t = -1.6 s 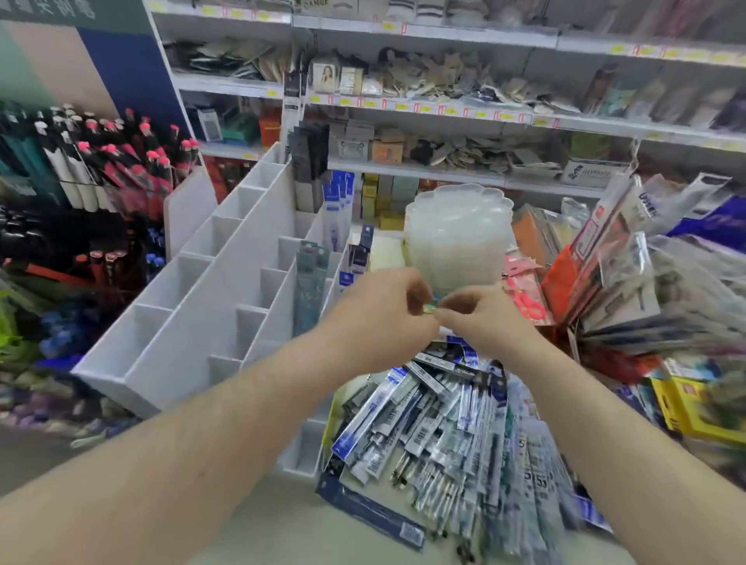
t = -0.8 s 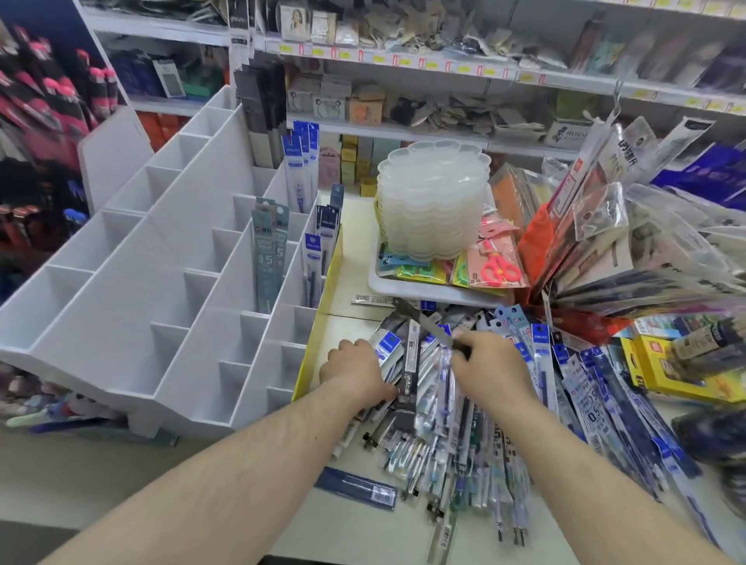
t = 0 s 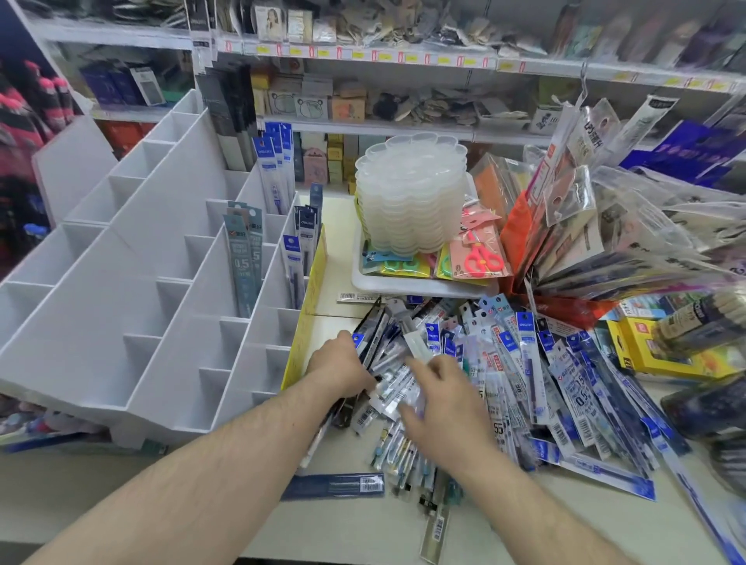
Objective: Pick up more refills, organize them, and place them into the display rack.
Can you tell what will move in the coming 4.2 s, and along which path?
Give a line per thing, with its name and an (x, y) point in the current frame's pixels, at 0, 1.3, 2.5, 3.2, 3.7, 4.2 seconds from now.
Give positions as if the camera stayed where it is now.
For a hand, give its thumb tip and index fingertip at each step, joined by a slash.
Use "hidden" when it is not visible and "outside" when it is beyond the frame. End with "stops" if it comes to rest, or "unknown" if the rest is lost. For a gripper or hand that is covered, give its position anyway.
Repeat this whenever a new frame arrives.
bundle of assorted refill packs: (354, 370) (353, 294) (320, 319) (334, 329) (326, 317) (328, 293)
pink refill pack: hidden (408, 254) (346, 283) (344, 406) (356, 440) (356, 440)
left hand: (377, 383)/(350, 353) (368, 332)/(366, 287) (358, 333)/(331, 297) (374, 354)/(328, 297) (354, 328)/(334, 294) (361, 294)/(338, 267)
right hand: (397, 394)/(407, 348) (355, 314)/(352, 283) (406, 313)/(394, 274) (388, 314)/(354, 319) (384, 353)/(384, 326) (316, 374)/(336, 287)

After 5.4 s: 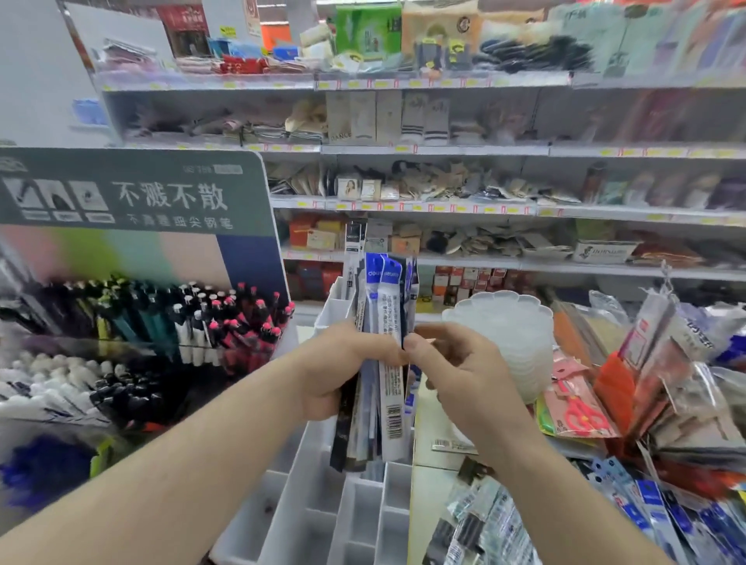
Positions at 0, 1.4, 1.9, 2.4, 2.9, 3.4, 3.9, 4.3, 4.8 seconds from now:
bundle of assorted refill packs: (375, 361) (370, 364) (352, 365) (369, 374) (363, 373) (370, 373) (366, 359) (346, 352) (344, 352)
dark blue refill pack: hidden (439, 368) (475, 391) (460, 372) (442, 354) (414, 370) (415, 353) stops
white refill pack with black top: hidden (477, 339) (498, 380) (489, 346) (473, 329) (419, 349) (456, 374) (445, 365) (445, 343)
left hand: (403, 366)/(419, 347) (388, 360)/(404, 345) (368, 360)/(391, 346) (383, 377)/(407, 352) (383, 379)/(401, 345) (388, 377)/(414, 364) (381, 361)/(407, 339) (358, 358)/(381, 312) (350, 351)/(376, 308)
right hand: (404, 336)/(401, 334) (441, 352)/(439, 354) (469, 364)/(452, 367) (455, 366)/(461, 367) (455, 340)/(454, 357) (422, 368)/(426, 379) (459, 341)/(432, 354) (438, 365)/(430, 354) (444, 334)/(433, 331)

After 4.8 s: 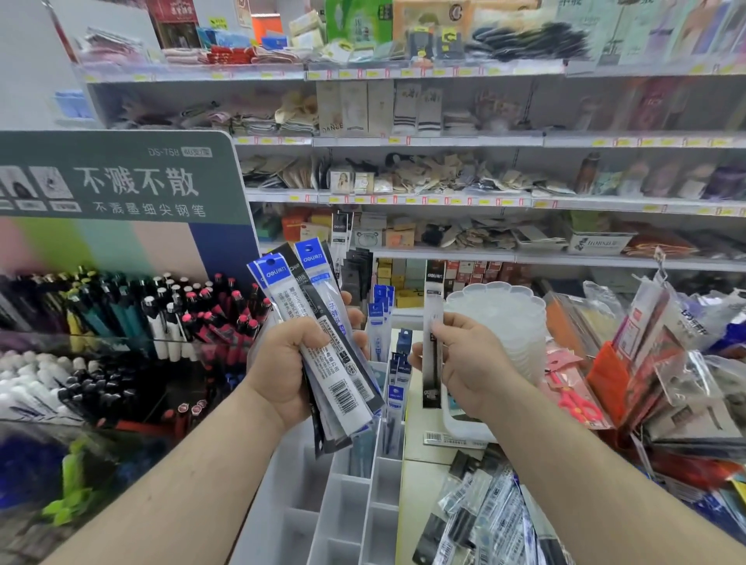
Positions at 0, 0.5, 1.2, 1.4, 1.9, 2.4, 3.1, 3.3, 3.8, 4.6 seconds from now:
bundle of assorted refill packs: (324, 345) (313, 347) (335, 348) (352, 353) (369, 380) (373, 375) (372, 378) (368, 377) (362, 379) (364, 365)
white refill pack with black top: (432, 334) (362, 213) (342, 231) stops
blue and white refill packs: hidden hidden hidden hidden (394, 354) (455, 342) (436, 357) (423, 361) (404, 366) (402, 358)
black and gray refill pack: hidden hidden hidden hidden hidden (396, 324) (393, 339) (393, 340) (390, 341) (386, 343)
pale blue 0.5 refill pack: hidden hidden hidden hidden (361, 362) (363, 372) (366, 378) (362, 377) (366, 373) (362, 363)
left hand: (330, 343)/(359, 299) (319, 340)/(346, 296) (345, 352)/(375, 319) (367, 352)/(390, 331) (404, 364)/(411, 349) (411, 379)/(409, 349) (407, 381)/(423, 354) (400, 378)/(419, 349) (395, 373)/(409, 353) (397, 369)/(403, 339)
right hand: (431, 325)/(420, 323) (361, 209)/(360, 216) (334, 235)/(338, 230) (383, 271)/(381, 271) (376, 372)/(396, 356) (429, 356)/(433, 349) (387, 370)/(394, 352) (394, 370)/(393, 346) (386, 380)/(383, 355) (402, 350)/(396, 348)

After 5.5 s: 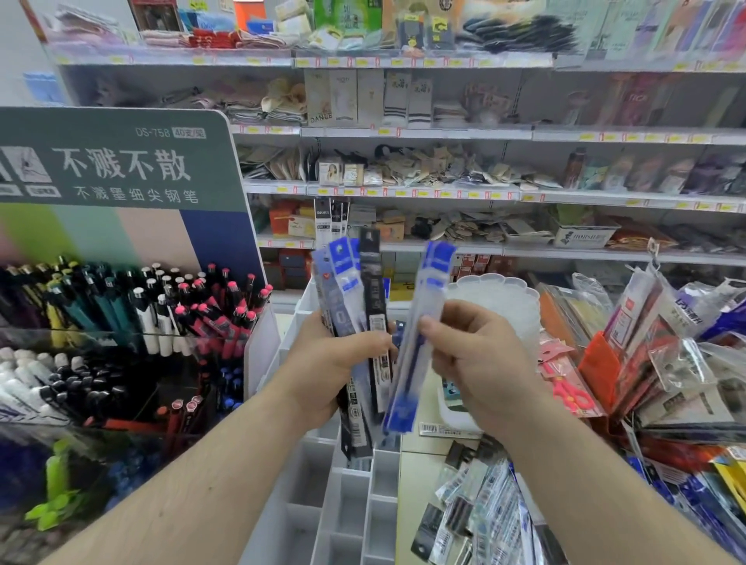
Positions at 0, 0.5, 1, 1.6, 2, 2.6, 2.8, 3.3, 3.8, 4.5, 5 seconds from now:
bundle of assorted refill packs: (356, 344) (318, 323) (326, 323) (360, 357) (356, 351) (313, 327) (314, 327) (323, 327) (365, 354) (369, 365) (364, 366)
blue and white refill packs: (420, 335) (411, 292) (375, 310) hidden hidden (378, 305) (378, 305) hidden hidden hidden hidden
black and gray refill pack: (375, 320) (350, 295) (352, 291) (396, 342) (462, 357) (418, 269) (376, 249) (357, 263) stops
blue and white refill packs: hidden hidden hidden hidden hidden hidden hidden hidden (376, 342) (427, 345) (429, 346)
pale blue 0.5 refill pack: (345, 340) hidden hidden hidden hidden hidden hidden hidden hidden (361, 359) (360, 360)
left hand: (389, 344)/(395, 317) (346, 311)/(344, 302) (358, 323)/(356, 308) (397, 356)/(411, 324) (383, 345)/(390, 317) (339, 308)/(337, 298) (342, 311)/(345, 294) (346, 316)/(351, 295) (398, 351)/(408, 319) (397, 369)/(409, 334) (397, 366)/(405, 333)
right hand: (414, 324)/(410, 318) (408, 289)/(406, 294) (369, 336)/(374, 338) (396, 318)/(398, 320) (453, 296)/(428, 315) (409, 261)/(403, 263) (377, 255)/(370, 255) (349, 293)/(352, 289) (364, 321)/(380, 310) (416, 307)/(401, 310) (410, 315)/(408, 313)

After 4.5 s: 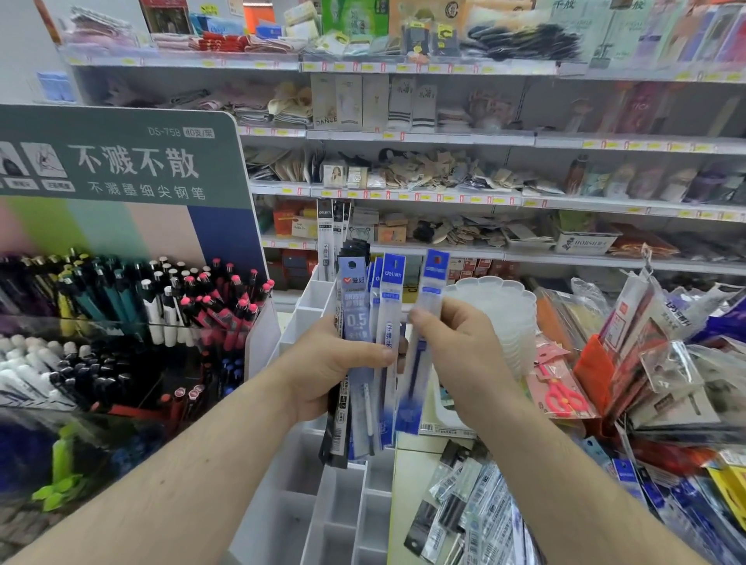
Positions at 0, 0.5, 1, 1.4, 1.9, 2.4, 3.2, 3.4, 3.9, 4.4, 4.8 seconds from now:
bundle of assorted refill packs: (365, 359) (360, 360) (360, 363) (363, 359) (357, 366) (355, 358) (317, 317) stops
blue and white refill packs: (422, 340) (423, 341) (412, 349) (440, 341) (403, 350) (412, 347) (441, 316) (407, 310) (375, 312) (375, 314) (401, 304)
pale blue 0.5 refill pack: (358, 353) (357, 354) (366, 357) (361, 353) (369, 359) (362, 352) (312, 317) (312, 316) (314, 315) stops
blue and white refill pack: hidden hidden hidden hidden hidden (376, 346) (329, 306) (329, 306) (334, 306) stops
left hand: (392, 363)/(405, 330) (392, 360)/(401, 329) (400, 358)/(403, 325) (388, 354)/(387, 330) (402, 361)/(404, 330) (395, 354)/(398, 325) (346, 308)/(344, 296) (345, 307)/(343, 294) (349, 308)/(346, 294) stops
right hand: (412, 304)/(398, 307) (406, 311)/(404, 310) (387, 315)/(387, 310) (448, 301)/(417, 310) (397, 312)/(377, 314) (402, 316)/(398, 318) (428, 313)/(433, 313) (395, 307)/(400, 307) (361, 323)/(367, 326) (363, 344)/(362, 339) (393, 300)/(392, 300)

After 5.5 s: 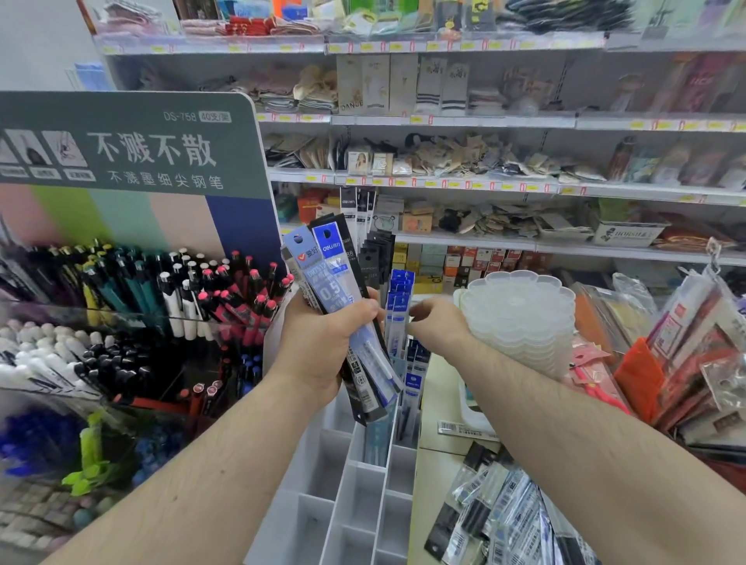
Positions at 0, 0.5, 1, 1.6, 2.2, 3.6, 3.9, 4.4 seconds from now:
bundle of assorted refill packs: (344, 317) (343, 317) (374, 339) (381, 377) (361, 333) (355, 333) (375, 347) (358, 331)
pale blue 0.5 refill pack: (340, 317) (339, 315) (369, 336) (395, 366) (473, 348) (379, 439) hidden hidden
blue and white refill pack: (358, 309) (358, 308) (387, 332) (411, 363) (377, 324) (361, 330) (394, 338) (460, 292)
left hand: (373, 305)/(374, 292) (373, 305)/(373, 291) (406, 338)/(406, 315) (421, 381)/(437, 342) (393, 328)/(400, 305) (368, 337)/(384, 300) (408, 337)/(413, 317) (384, 313)/(387, 304)
right hand: (403, 324)/(404, 314) (396, 317)/(410, 282) (441, 306)/(432, 278) (376, 339)/(417, 348) (484, 314)/(483, 323) (388, 413)/(391, 433) (403, 349)/(403, 345) (435, 306)/(437, 309)

